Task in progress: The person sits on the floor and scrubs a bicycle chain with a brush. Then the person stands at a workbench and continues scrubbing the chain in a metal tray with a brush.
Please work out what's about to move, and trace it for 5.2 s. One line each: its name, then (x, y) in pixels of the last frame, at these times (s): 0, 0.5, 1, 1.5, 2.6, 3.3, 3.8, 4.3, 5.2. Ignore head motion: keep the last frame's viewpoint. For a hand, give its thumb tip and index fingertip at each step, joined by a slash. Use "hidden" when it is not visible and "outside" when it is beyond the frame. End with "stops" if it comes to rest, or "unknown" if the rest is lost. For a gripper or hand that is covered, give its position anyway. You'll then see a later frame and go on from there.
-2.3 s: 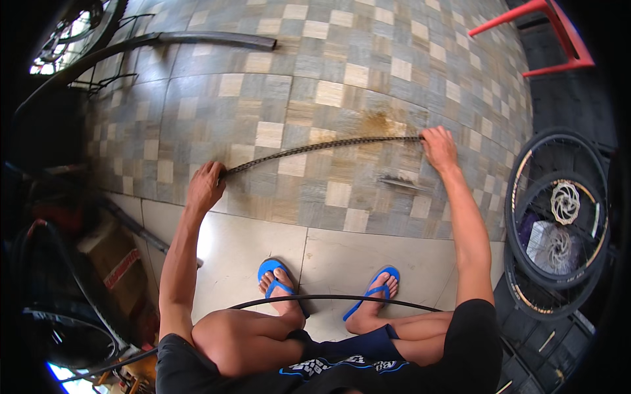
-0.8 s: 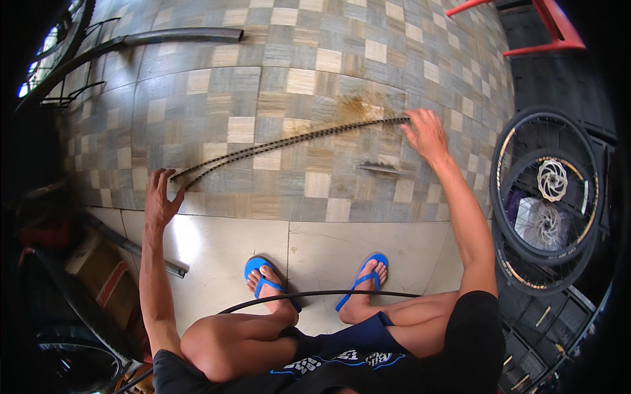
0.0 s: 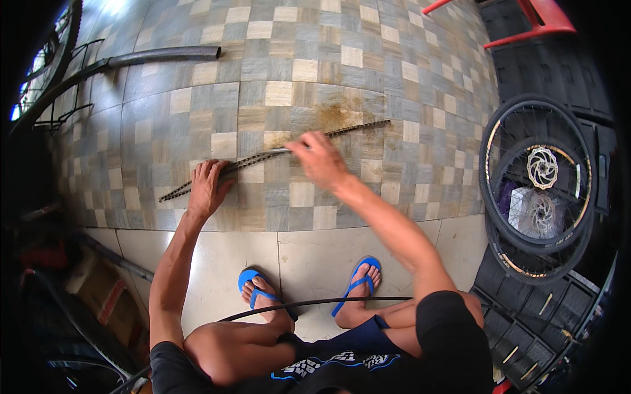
small wire brush: (284, 150) (415, 116) (394, 118) (404, 121) (343, 134) (382, 111) (389, 119) (384, 125) (314, 148)
right hand: (298, 151)/(286, 148) (407, 120)/(412, 119) (403, 119)/(401, 117) (411, 124)/(410, 120) (347, 126)/(349, 139) (382, 114)/(386, 119) (383, 127)/(395, 132) (380, 127)/(391, 136) (316, 140)/(329, 158)

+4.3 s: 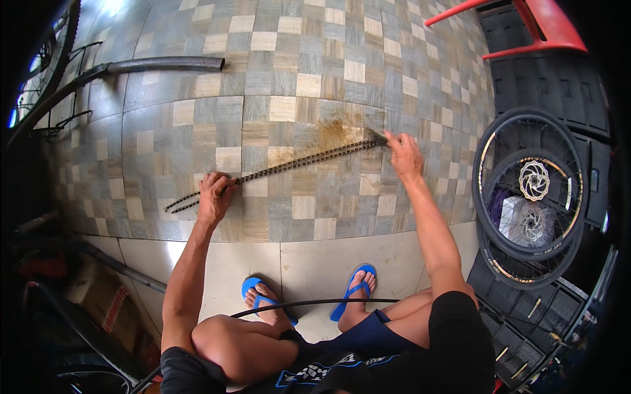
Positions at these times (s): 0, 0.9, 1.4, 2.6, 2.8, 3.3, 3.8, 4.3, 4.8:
rusty bicycle chain: (276, 169) (273, 170) (272, 168) (284, 164) (283, 162) (287, 178) (296, 156) (330, 141) (301, 164)
small wire brush: (381, 137) (313, 160) (287, 163) (390, 126) (427, 108) (419, 199) (428, 190) (427, 183) (401, 170)
left hand: (233, 187)/(232, 182) (232, 189)/(231, 183) (231, 186)/(229, 181) (240, 184)/(239, 178) (236, 184)/(235, 179) (265, 186)/(286, 185) (288, 164)/(293, 166) (326, 141)/(327, 132) (290, 174)/(287, 166)
right hand: (377, 141)/(387, 148) (316, 154)/(328, 170) (291, 162)/(311, 175) (399, 134)/(392, 121) (432, 120)/(432, 109) (430, 207)/(425, 195) (435, 200)/(435, 190) (435, 192)/(436, 182) (413, 177)/(410, 168)

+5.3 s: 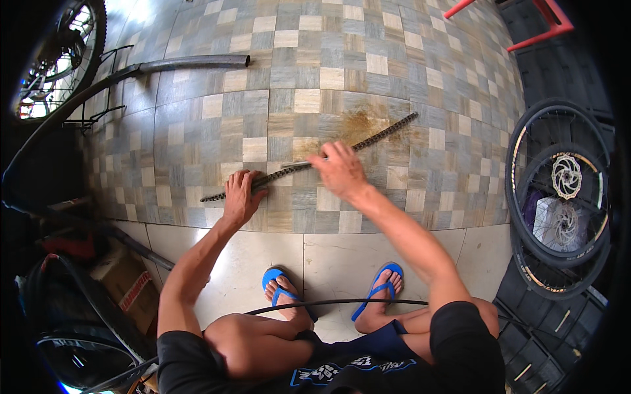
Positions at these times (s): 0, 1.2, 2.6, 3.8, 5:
small wire brush: (304, 164) (399, 120) (304, 168) (350, 146) (402, 130)
left hand: (263, 192)/(257, 171) (261, 191)/(259, 184) (258, 190)/(254, 184) stops
right hand: (322, 160)/(307, 158) (407, 124)/(403, 124) (311, 171)/(324, 161) (351, 140)/(363, 152) (411, 124)/(412, 135)

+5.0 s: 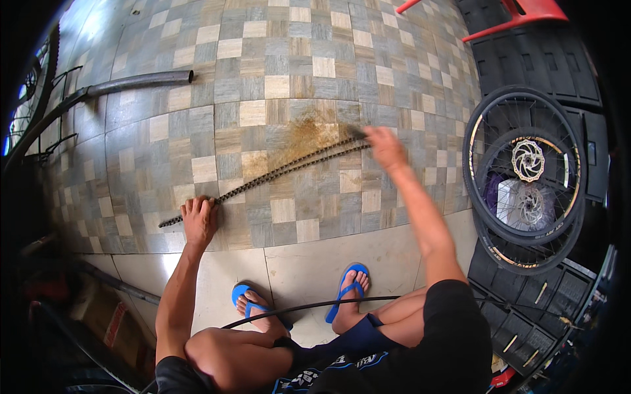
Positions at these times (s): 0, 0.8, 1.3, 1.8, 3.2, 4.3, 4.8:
small wire brush: (359, 134) (342, 138) (360, 136) (341, 136) (364, 156) (311, 161) (285, 173)
right hand: (368, 128)/(369, 139) (355, 138)/(346, 138) (371, 137)/(366, 136) (352, 132)/(351, 136) (372, 152)/(375, 150) (321, 157)/(335, 166) (295, 170)/(305, 171)

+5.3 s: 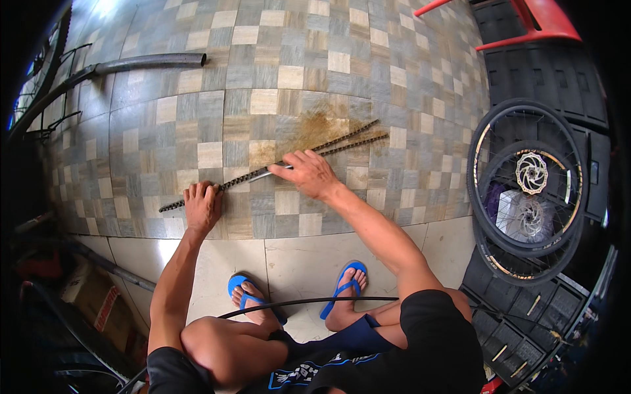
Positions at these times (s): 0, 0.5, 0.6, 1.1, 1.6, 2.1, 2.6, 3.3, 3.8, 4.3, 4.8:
rusty bicycle chain: (273, 166) (271, 169) (271, 168) (272, 167) (272, 165) (275, 165) (280, 165) (271, 165) (277, 163) (294, 160) (406, 375)
small wire brush: (265, 174) (298, 138) (244, 179) (322, 133) (362, 109) (385, 110) (395, 130) (333, 123) (451, 140) (477, 236) (458, 363)
left hand: (219, 192)/(216, 186) (220, 192)/(218, 186) (220, 193)/(217, 186) (218, 194)/(215, 187) (219, 194)/(216, 186) (219, 194)/(216, 187) (223, 193)/(220, 186) (219, 194)/(216, 187) (223, 190)/(219, 180) (242, 188)/(235, 176) (401, 382)/(420, 355)
right hand: (276, 176)/(293, 169) (303, 134)/(315, 143) (256, 170)/(275, 172) (329, 127)/(336, 141) (374, 118)/(366, 112) (393, 119)/(391, 115) (399, 135)/(404, 135) (342, 128)/(335, 124) (461, 150)/(459, 145) (480, 248)/(480, 241) (458, 373)/(458, 366)

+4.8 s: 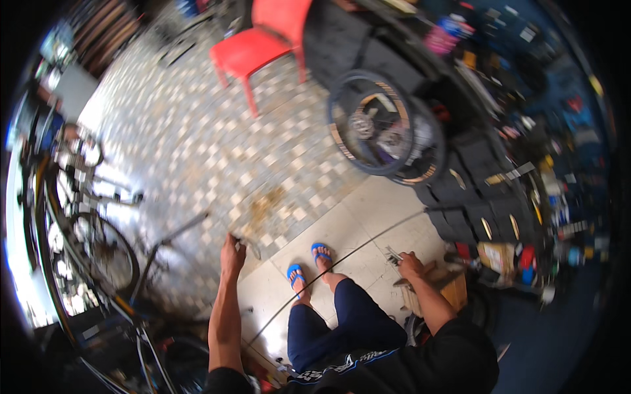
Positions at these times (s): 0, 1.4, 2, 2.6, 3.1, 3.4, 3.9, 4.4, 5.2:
rusty bicycle chain: (246, 244) (507, 187) (555, 200) (545, 215) (545, 205) (550, 197) (551, 196) (547, 204) (544, 178)
small wire brush: (394, 256) (526, 259) (535, 234) (546, 235) (546, 235) (546, 235) hidden hidden hidden
left hand: (243, 244)/(236, 238) (506, 182)/(508, 175) (553, 199)/(557, 194) (555, 214)/(557, 209) (556, 198)/(558, 194) (556, 188)/(557, 183) (533, 190)/(534, 186) (516, 209)/(514, 203) (555, 147)/(554, 141)
right hand: (399, 263)/(400, 258) (521, 266)/(525, 264) (534, 243)/(536, 239) (534, 225)/(534, 213) (534, 218)/(535, 212) (545, 214)/(545, 208) (563, 204)/(568, 192) (572, 206)/(578, 193) (535, 217)/(537, 207)

